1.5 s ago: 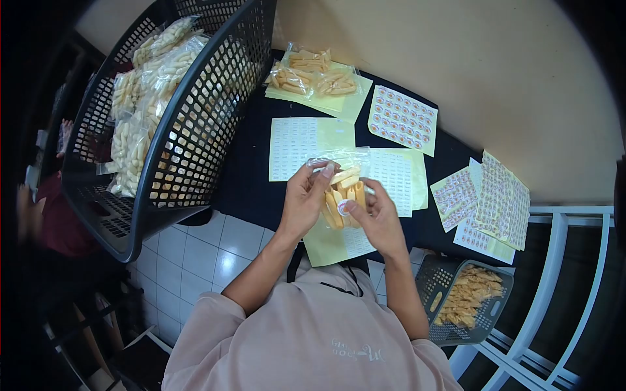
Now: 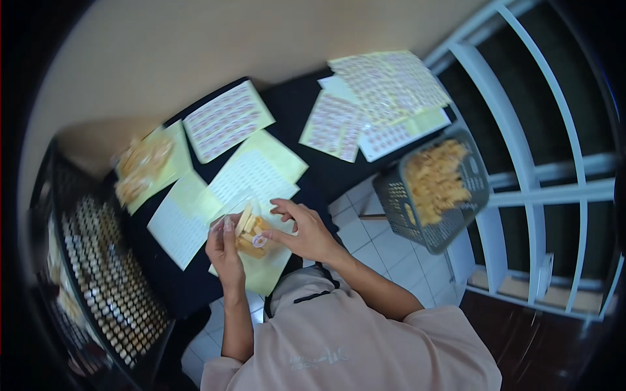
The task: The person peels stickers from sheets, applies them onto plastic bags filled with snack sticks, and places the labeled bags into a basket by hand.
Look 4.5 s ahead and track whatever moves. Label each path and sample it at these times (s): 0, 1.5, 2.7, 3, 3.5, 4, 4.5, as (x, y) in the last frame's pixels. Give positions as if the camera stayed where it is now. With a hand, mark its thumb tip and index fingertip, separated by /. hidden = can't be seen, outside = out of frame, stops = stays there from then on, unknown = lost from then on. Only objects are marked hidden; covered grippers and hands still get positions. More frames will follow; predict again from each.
clear bag of snack sticks: (156, 154) hidden (155, 149) (179, 169) (243, 261) (250, 298) (245, 310)
left hand: (229, 224)/(232, 216) (425, 190)/(422, 179) (156, 175)/(144, 152) (179, 206)/(157, 192) (215, 266)/(192, 250) (239, 285)/(240, 282) (227, 295)/(231, 293)
right hand: (269, 236)/(274, 200) (459, 163)/(458, 165) (386, 188)/(386, 183) (282, 187)/(280, 174) (241, 234)/(240, 231) (247, 283)/(245, 278) (250, 299)/(255, 298)

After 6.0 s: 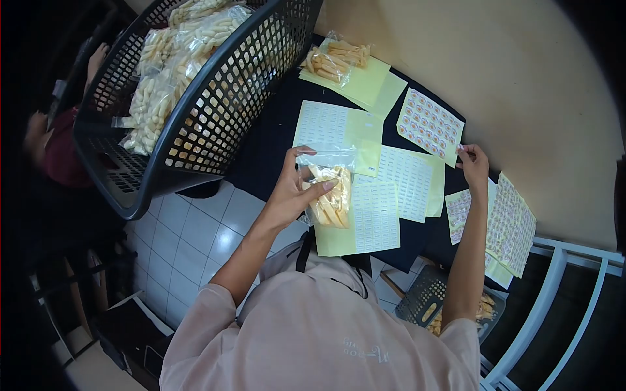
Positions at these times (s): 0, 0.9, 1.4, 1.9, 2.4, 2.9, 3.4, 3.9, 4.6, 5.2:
clear bag of snack sticks: (329, 191) (349, 196) (349, 195) (365, 191) (364, 198) (358, 206) (322, 199) (322, 208) (333, 194) (364, 201)
round logo sticker: (459, 150) (357, 206) (358, 205) (363, 201) (365, 208) (359, 214) (319, 207) (313, 207) (329, 198) hidden
left hand: (332, 182)/(313, 153) (355, 184)/(350, 157) (357, 184)/(352, 157) (355, 179)/(349, 151) (360, 188)/(355, 162) (354, 195)/(351, 172) (314, 176)/(320, 164) (336, 165)/(340, 187) (333, 156)/(340, 161) (359, 177)/(374, 185)
right hand: (460, 150)/(460, 151) (368, 207)/(373, 202) (369, 205)/(373, 198) (361, 197)/(374, 171) (358, 207)/(369, 183) (360, 202)/(361, 190) (357, 221)/(366, 199) (352, 211)/(360, 203) (359, 207)/(363, 207) (369, 193)/(373, 192)

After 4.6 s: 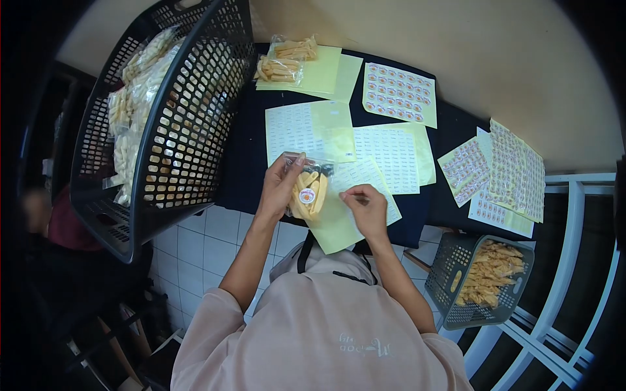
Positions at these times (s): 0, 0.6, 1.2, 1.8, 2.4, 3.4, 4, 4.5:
clear bag of snack sticks: (310, 191) (335, 190) (351, 188) (409, 210) (492, 285) hidden hidden hidden
left hand: (298, 155)/(308, 157) (322, 168)/(345, 171) (335, 166)/(358, 171) (398, 179)/(415, 187) (493, 284)/(499, 277) (481, 280)/(482, 271) (345, 146)/(344, 134) (302, 78)/(293, 65)
right hand: (343, 196)/(348, 195) (335, 181)/(339, 178) (350, 175)/(360, 172) (414, 193)/(427, 197) (492, 289)/(497, 278) (517, 292)/(523, 290) (495, 259)/(496, 256) (460, 224)/(461, 220)

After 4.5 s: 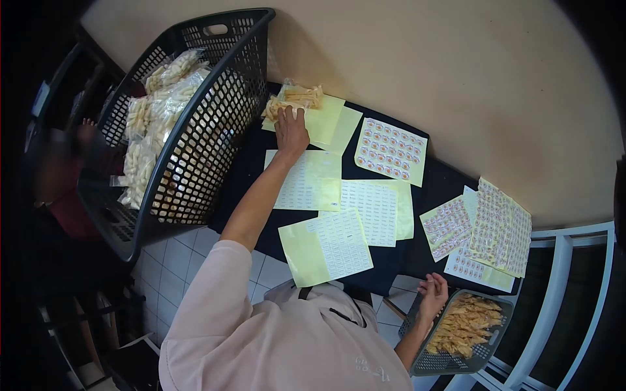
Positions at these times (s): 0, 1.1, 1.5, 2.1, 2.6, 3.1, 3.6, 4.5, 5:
clear bag of snack sticks: (282, 109) (322, 230) (315, 252) (308, 247) (322, 242) (322, 264) (317, 270) (323, 221) (316, 219)
round logo sticker: hidden hidden hidden hidden hidden hidden (409, 174) (325, 230) (321, 225)
left hand: (304, 126)/(297, 112) (319, 215)/(320, 210) (319, 240)/(322, 239) (307, 215)/(308, 221) (324, 220)/(327, 223) (326, 234)/(330, 240) (316, 239)/(322, 239) (319, 203)/(325, 192) (321, 215)/(317, 194)
right hand: (431, 278)/(434, 274) (341, 225)/(341, 220) (328, 247)/(331, 243) (331, 253)/(336, 254) (353, 246)/(355, 249) (412, 179)/(413, 179) (410, 174)/(411, 174) (336, 226)/(337, 220) (327, 223)/(332, 215)

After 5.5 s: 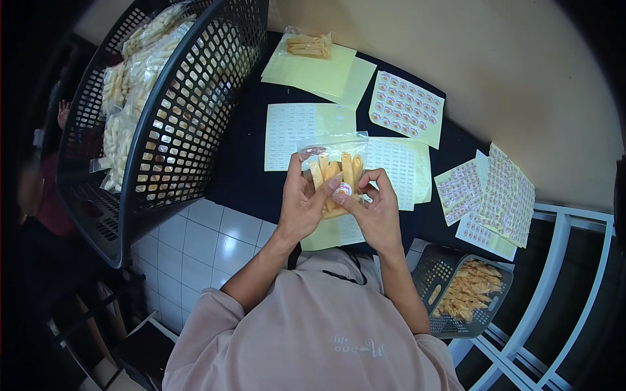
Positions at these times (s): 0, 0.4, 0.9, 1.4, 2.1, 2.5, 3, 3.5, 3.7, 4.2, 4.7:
clear bag of snack sticks: (335, 177) (339, 179) (331, 181) (295, 193) (307, 196) (307, 191) (316, 184) (342, 185) (342, 185) (342, 189) (359, 194)
round logo sticker: (343, 191) (341, 189) (332, 189) (287, 198) (299, 198) (296, 191) (312, 192) hidden hidden hidden hidden
left hand: (338, 179)/(323, 152) (341, 177)/(328, 148) (328, 178)/(319, 152) (277, 153)/(301, 163) (305, 154)/(316, 173) (304, 152)/(325, 170) (300, 153)/(312, 149) (331, 161)/(352, 158) (335, 164)/(355, 160) (333, 164)/(355, 161) (344, 162)/(367, 165)
right hand: (338, 196)/(357, 186) (344, 189)/(369, 184) (339, 188)/(359, 187) (359, 193)/(361, 195) (334, 200)/(340, 197) (332, 197)/(339, 193) (343, 192)/(346, 192) (346, 177)/(350, 175) (345, 173)/(351, 173) (353, 171)/(360, 170) (373, 176)/(382, 174)

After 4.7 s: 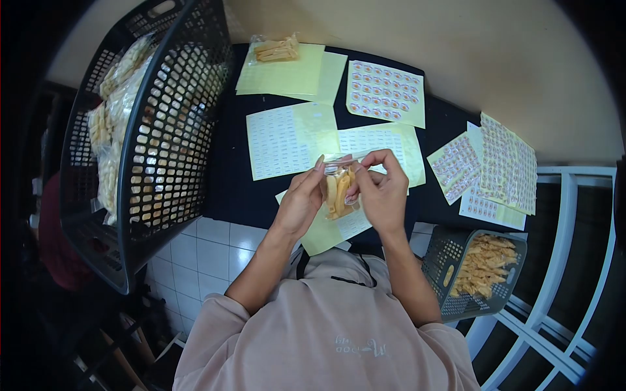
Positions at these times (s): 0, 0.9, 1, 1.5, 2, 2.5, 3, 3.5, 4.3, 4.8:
clear bag of snack sticks: (340, 190) (479, 248) (488, 264) (499, 289) (499, 290) hidden hidden hidden hidden hidden
clear bag of snack sticks: (275, 50) (275, 50) (275, 50) (275, 50) (275, 50) (275, 50) (275, 50) (275, 50) (288, 51) (394, 128)
yellow sheet of small white labels: (330, 224) (330, 224) (330, 224) (330, 224) (330, 224) (330, 224) (330, 224) (336, 210) (331, 204) (331, 204)
round logo sticker: hidden (475, 255) (483, 272) hidden hidden hidden hidden hidden hidden hidden
left hand: (319, 160)/(345, 158) (488, 225)/(483, 229) (496, 251)/(492, 251) (495, 292)/(507, 273) (484, 260)/(484, 248) (469, 263)/(472, 251) (381, 203)/(377, 184) (334, 199)/(336, 170) (263, 55)/(253, 48) (358, 100)/(378, 69)
right hand: (352, 169)/(361, 165) (496, 257)/(496, 249) (505, 274)/(510, 263) (502, 300)/(503, 298) (506, 296)/(505, 294) (503, 291)/(502, 289) (507, 287)/(506, 290) (471, 226)/(476, 225) (442, 224)/(445, 221) (417, 152)/(440, 120)

